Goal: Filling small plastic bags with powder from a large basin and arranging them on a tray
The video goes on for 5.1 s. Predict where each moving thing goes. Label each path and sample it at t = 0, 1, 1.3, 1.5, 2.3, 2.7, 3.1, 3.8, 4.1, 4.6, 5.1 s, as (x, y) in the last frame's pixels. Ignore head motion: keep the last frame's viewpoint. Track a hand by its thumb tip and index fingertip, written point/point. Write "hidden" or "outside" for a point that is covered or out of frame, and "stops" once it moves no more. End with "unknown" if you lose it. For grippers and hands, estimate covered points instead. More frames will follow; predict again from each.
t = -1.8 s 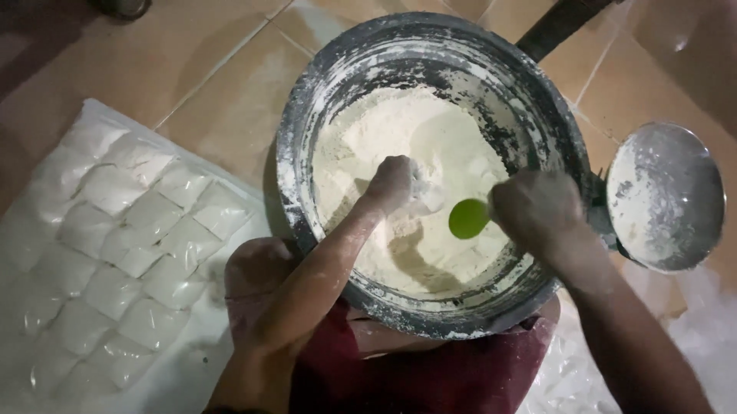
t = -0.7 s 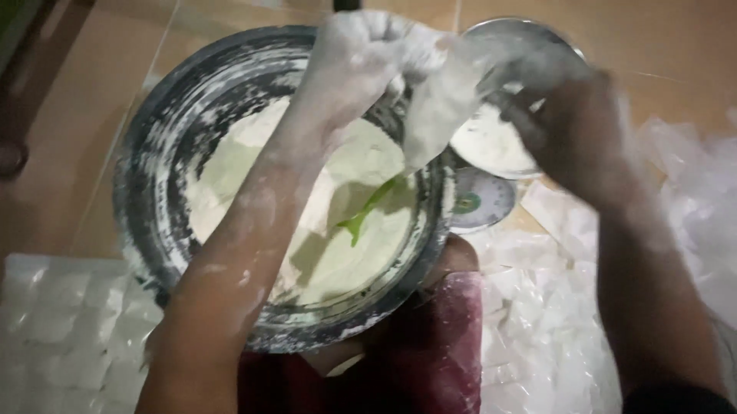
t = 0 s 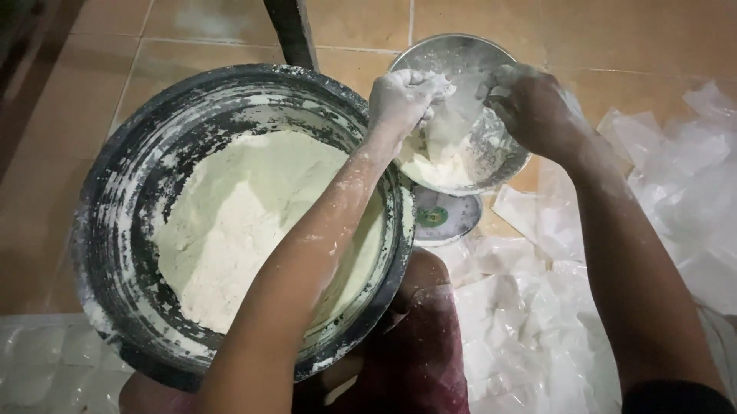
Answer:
green plastic scoop: (352, 233) (364, 236) (351, 218) (339, 214) (507, 65) (520, 61) (527, 60) (344, 248) stops
small clear plastic bag: (456, 124) (447, 114) (447, 114) (447, 114) (447, 114) (465, 113) (461, 111) (455, 108) (430, 85) (196, 225) outside
left hand: (441, 83)/(435, 88) (243, 231)/(239, 214) (238, 227)/(232, 212) (223, 220)/(218, 207) (392, 83)/(396, 54) (422, 24)/(445, 11) (399, 23)/(425, 12) (447, 85)/(452, 71) (399, 44)/(404, 57) (193, 257)/(221, 222) (128, 410)/(106, 389)
right hand: (498, 106)/(495, 97) (358, 217)/(350, 213) (353, 215)/(356, 206) (348, 215)/(350, 203) (552, 88)/(569, 77) (564, 66)/(580, 63) (579, 92)/(590, 87) (453, 124)/(473, 93) (458, 80)/(476, 83) (212, 218)/(233, 209) outside

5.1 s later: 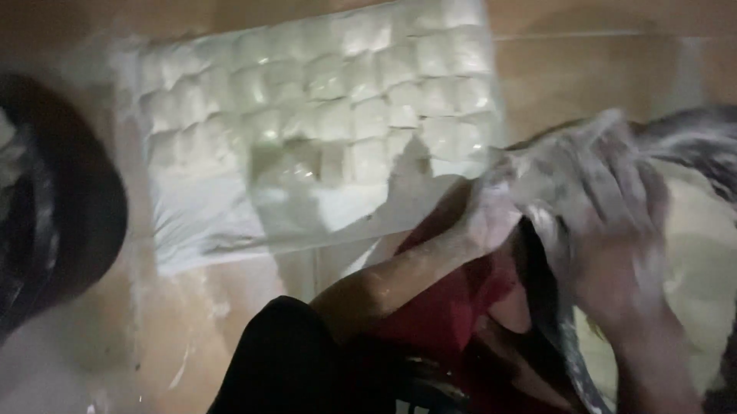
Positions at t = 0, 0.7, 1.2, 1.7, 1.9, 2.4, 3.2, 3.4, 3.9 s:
small clear plastic bag: (532, 184) (258, 180) hidden hidden hidden hidden hidden hidden hidden
small clear plastic bag: hidden hidden hidden hidden hidden outside outside outside (724, 347)
left hand: (535, 197)/(535, 159) (241, 184)/(245, 171) (266, 193)/(260, 184) outside outside outside outside outside outside
right hand: (533, 213)/(536, 183) (347, 233)/(349, 227) (437, 297)/(427, 281) outside outside outside outside outside outside

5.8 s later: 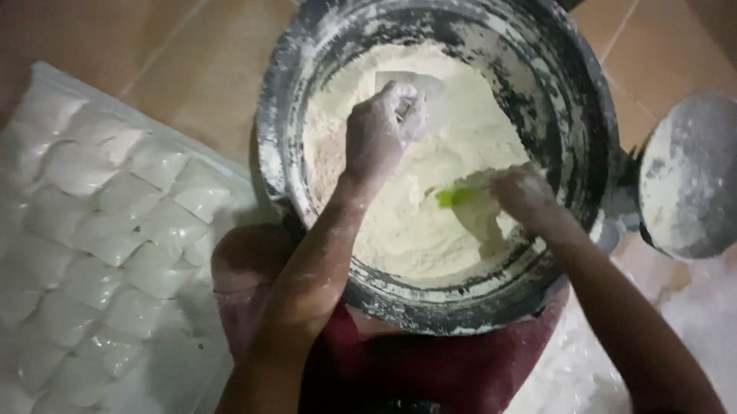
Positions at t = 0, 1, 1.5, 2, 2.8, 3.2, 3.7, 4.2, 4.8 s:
green plastic scoop: (458, 197) (522, 187) (469, 165) (459, 147) (462, 224) (467, 213) (459, 164) (487, 183) (458, 216)
small clear plastic bag: (412, 101) (431, 161) (431, 158) (434, 152) (424, 148) (418, 150) (421, 152) (428, 159) (426, 166)
left hand: (423, 103)/(412, 100) (446, 162)/(446, 159) (444, 167)/(445, 162) (458, 147)/(452, 157) (436, 148)/(428, 151) (428, 149)/(425, 147) (435, 157)/(439, 155) (437, 157)/(437, 157) (457, 160)/(453, 153)
right hand: (497, 190)/(504, 191) (555, 213)/(555, 199) (498, 168)/(504, 183) (503, 143)/(503, 165) (486, 226)/(490, 211) (488, 225)/(500, 226) (489, 174)/(486, 169) (530, 178)/(536, 192) (486, 186)/(492, 191)

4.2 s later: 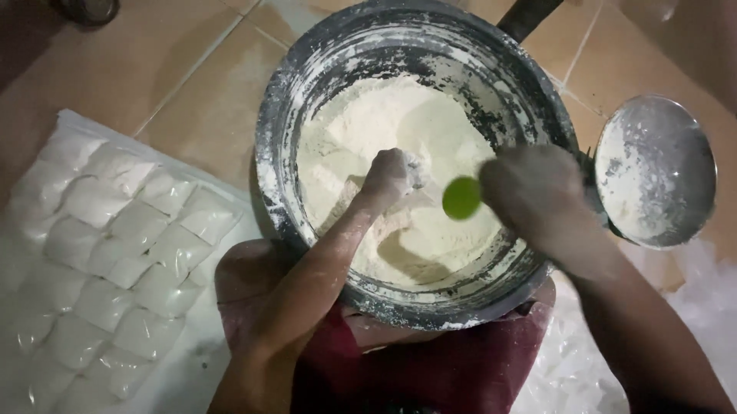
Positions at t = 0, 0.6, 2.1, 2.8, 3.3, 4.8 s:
green plastic scoop: (465, 197) (445, 232) (445, 232) (440, 228) (540, 205) outside
small clear plastic bag: (417, 184) (414, 190) (592, 178) (639, 180) stops
left hand: (420, 177)/(420, 178) (436, 177)/(432, 171) (569, 144)/(565, 143) (383, 169)/(385, 154) (456, 161)/(463, 140) (664, 123)/(667, 115)
right hand: (501, 188)/(507, 200) (465, 200)/(471, 204) (677, 213)/(686, 205) (465, 228)/(466, 222) (580, 231)/(578, 214) outside

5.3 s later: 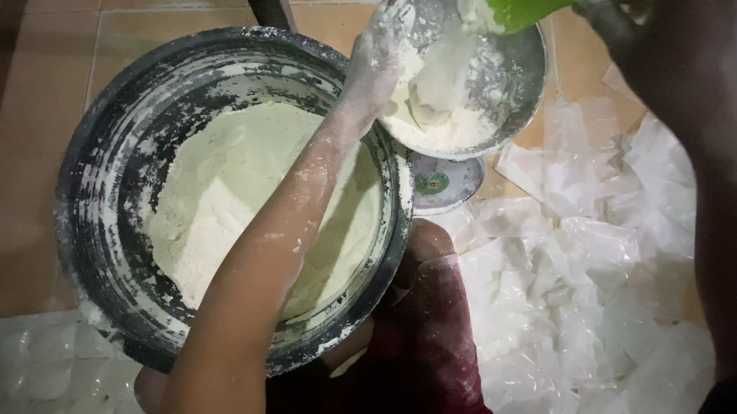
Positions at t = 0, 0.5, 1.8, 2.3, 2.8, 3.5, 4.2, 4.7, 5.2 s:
green plastic scoop: (399, 156) (327, 237) (353, 204) stops
small clear plastic bag: (441, 76) (439, 84) (294, 117) (255, 175) (162, 336) outside hidden hidden hidden
left hand: (389, 28)/(386, 8) (413, 32)/(421, 15) (210, 127)/(191, 90) (242, 216)/(252, 195) (114, 404)/(98, 375) outside outside (471, 278)/(472, 270) (503, 245)/(492, 238)

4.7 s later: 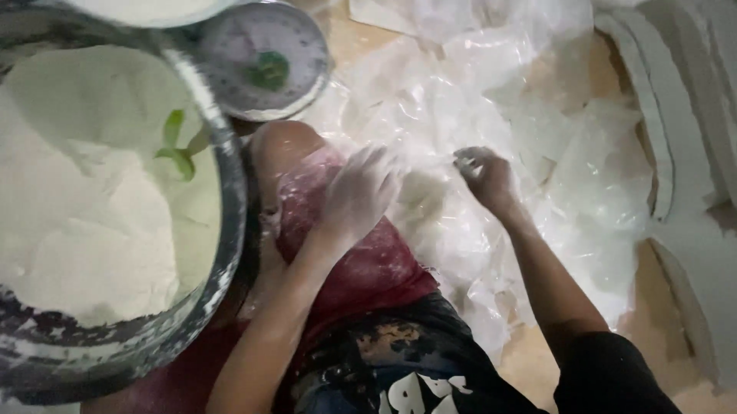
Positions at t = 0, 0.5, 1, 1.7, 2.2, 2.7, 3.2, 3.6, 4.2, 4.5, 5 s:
green plastic scoop: (175, 147) (175, 147) (175, 147) (175, 147) (175, 147) (175, 147) (175, 147) (197, 110) outside (167, 48) (112, 125)
small clear plastic bag: hidden (444, 136) (414, 132) (2, 207) (39, 268) (59, 184) (108, 171) (70, 176) (72, 168) (67, 168) (105, 156)
left hand: (398, 174)/(399, 164) (443, 124)/(431, 118) (364, 137)/(369, 124) outside/(15, 210) outside (35, 187)/(43, 185) (80, 183)/(85, 175) (42, 165)/(55, 159) (40, 164)/(60, 156) (48, 159)/(61, 150) (86, 146)/(94, 137)
right hand: (453, 165)/(455, 155) (452, 147)/(454, 143) (430, 94)/(430, 91) outside/(6, 176) (5, 247)/(32, 230) (132, 155)/(159, 156) (142, 157)/(164, 150) (208, 122)/(203, 97) outside (179, 50)/(200, 45) (143, 116)/(146, 91)

